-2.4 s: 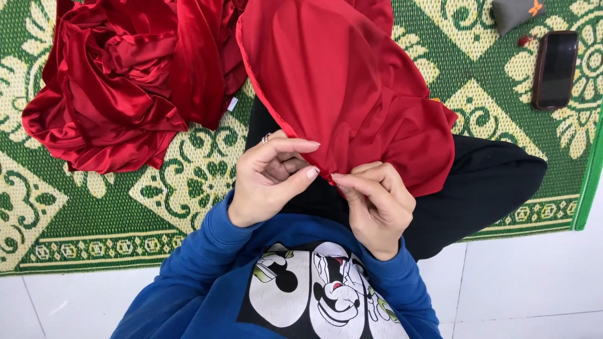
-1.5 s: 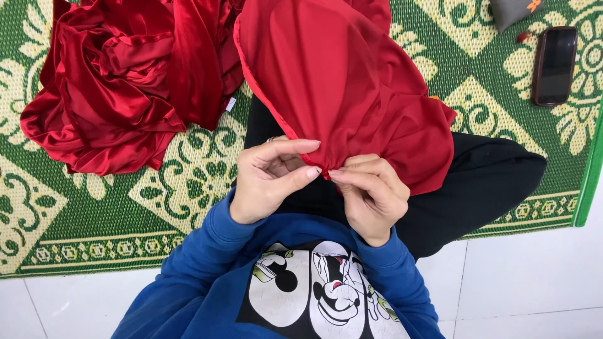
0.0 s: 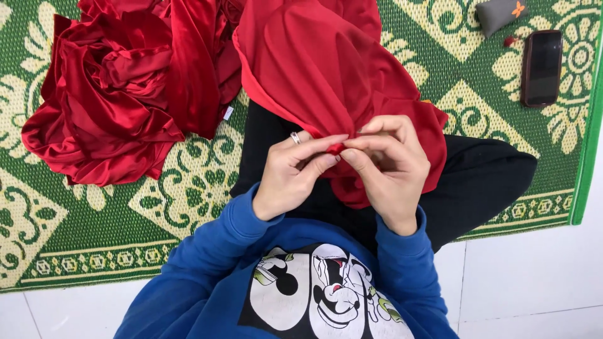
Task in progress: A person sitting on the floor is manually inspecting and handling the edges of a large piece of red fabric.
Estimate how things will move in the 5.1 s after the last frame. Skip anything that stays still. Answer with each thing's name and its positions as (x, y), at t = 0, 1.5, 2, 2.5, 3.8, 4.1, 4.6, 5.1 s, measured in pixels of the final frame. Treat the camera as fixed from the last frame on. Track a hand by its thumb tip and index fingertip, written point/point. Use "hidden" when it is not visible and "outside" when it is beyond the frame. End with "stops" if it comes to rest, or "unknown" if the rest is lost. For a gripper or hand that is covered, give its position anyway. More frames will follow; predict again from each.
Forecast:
red fabric with satin hem: (337, 83) (347, 95) (344, 92) (339, 86) (351, 87) (396, 89) (335, 94) (339, 103)
left hand: (333, 156)/(338, 136) (318, 156)/(320, 144) (315, 151)/(317, 145) (328, 160)/(346, 151) (244, 41)/(252, 41) outside (265, 125)/(247, 108) (323, 182)/(317, 151)

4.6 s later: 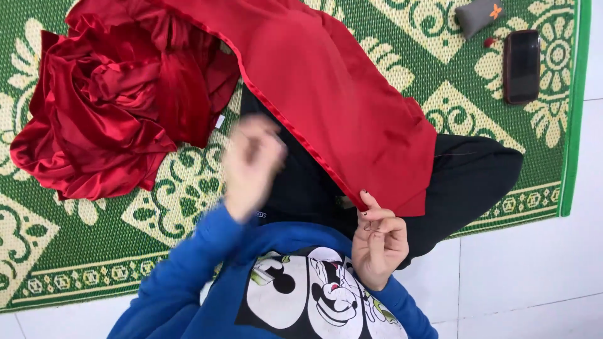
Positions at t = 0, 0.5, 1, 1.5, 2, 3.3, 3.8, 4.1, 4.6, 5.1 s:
red fabric with satin hem: (334, 99) (340, 109) stops
left hand: (266, 130)/(249, 114) (325, 185)/(319, 155) (328, 188)/(322, 166) (331, 193)/(328, 170) (331, 195)/(328, 168) (330, 195)/(326, 171) (329, 194)/(324, 175) (330, 196)/(327, 172) (328, 196)/(324, 176) (329, 193)/(323, 163)
right hand: (374, 229)/(379, 230) (358, 226)/(362, 227) (350, 193)/(353, 188) (352, 200)/(348, 195) (352, 202)/(347, 197) (345, 198)/(344, 195) (343, 199)/(342, 194) (347, 196)/(344, 195) (338, 199)/(342, 196) (337, 195)/(340, 192)

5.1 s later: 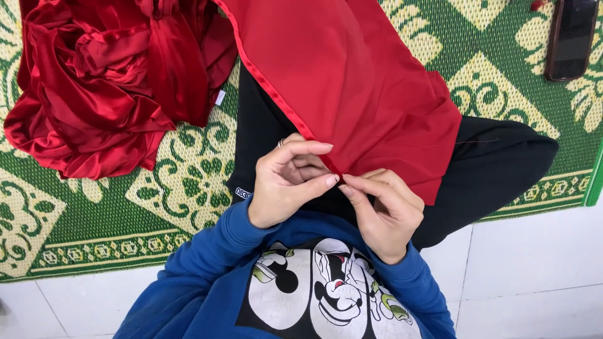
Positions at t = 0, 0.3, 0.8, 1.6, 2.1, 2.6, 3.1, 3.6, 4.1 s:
left hand: (334, 179)/(330, 146) (328, 171)/(325, 145) (326, 173)/(323, 151) (326, 177)/(324, 150) (329, 173)/(324, 141) (323, 167)/(319, 140) (323, 169)/(318, 143) (324, 169)/(321, 140) (317, 158)/(310, 143)
right hand: (343, 183)/(347, 180) (346, 184)/(347, 181) (344, 184)/(344, 179) (340, 183)/(343, 181) (341, 176)/(345, 175) (345, 175)/(343, 175) (343, 174)/(342, 174) (344, 173)/(344, 173) (340, 173)/(335, 172)

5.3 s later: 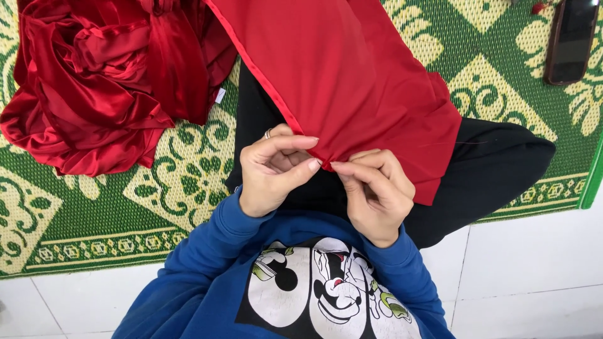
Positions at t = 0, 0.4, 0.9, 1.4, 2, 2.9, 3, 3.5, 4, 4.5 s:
red fabric with satin hem: (346, 84) (346, 84) (344, 83) (345, 82) (344, 81) (343, 78) (342, 77) (341, 77) (340, 76) (340, 72)
left hand: (318, 163)/(313, 140) (320, 161)/(316, 132) (312, 152)/(308, 130) (314, 154)/(308, 129) (315, 154)/(308, 131) (321, 142)/(320, 120) (319, 138)/(317, 119) (321, 141)/(318, 126) (321, 134)/(315, 117) (319, 134)/(313, 119)
right hand: (339, 162)/(337, 165) (337, 159)/(335, 162) (340, 157)/(336, 159) (337, 158)/(335, 159) (334, 160)/(331, 158) (332, 140)/(331, 141) (334, 141)/(335, 140) (334, 142)/(332, 147) (328, 139)/(328, 143) (326, 140)/(326, 146)

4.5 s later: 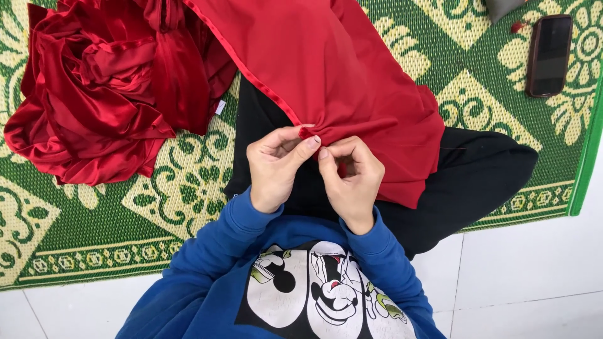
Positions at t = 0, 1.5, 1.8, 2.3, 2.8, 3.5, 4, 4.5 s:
red fabric with satin hem: (334, 85) (338, 79) (334, 79) (333, 76) (334, 76) (346, 85) (348, 87) (341, 87)
left hand: (316, 143)/(310, 128) (338, 160)/(329, 117) (332, 157)/(329, 125) (325, 147)/(323, 129) (330, 149)/(315, 119) (337, 152)/(332, 147) (332, 148)/(328, 144) (332, 151)/(340, 137)
right hand: (322, 148)/(322, 154) (395, 97)/(396, 103) (392, 86)/(392, 88) (338, 126)/(340, 120) (343, 121)/(350, 123) unknown

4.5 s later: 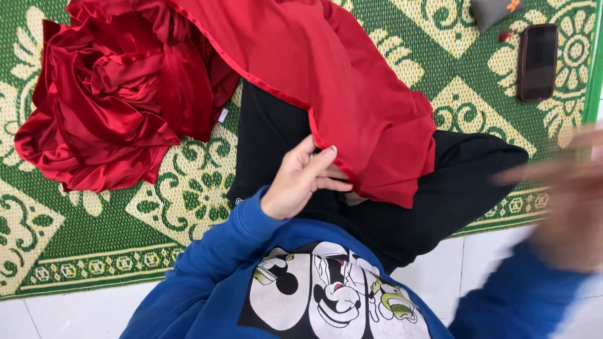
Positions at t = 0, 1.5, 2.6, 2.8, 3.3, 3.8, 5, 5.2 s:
left hand: (331, 153)/(338, 140) (323, 163)/(317, 135) (324, 165)/(320, 142) (324, 165)/(321, 142) (324, 168)/(320, 139) (322, 165)/(316, 143) (319, 161)/(313, 140) (319, 164)/(314, 138)
right hand: (540, 174)/(527, 139) (341, 173)/(337, 164) (334, 173)/(334, 165) (336, 171)/(335, 163) (334, 171)/(334, 167) (330, 169)/(334, 164) (330, 169)/(331, 162) (334, 165)/(333, 163)

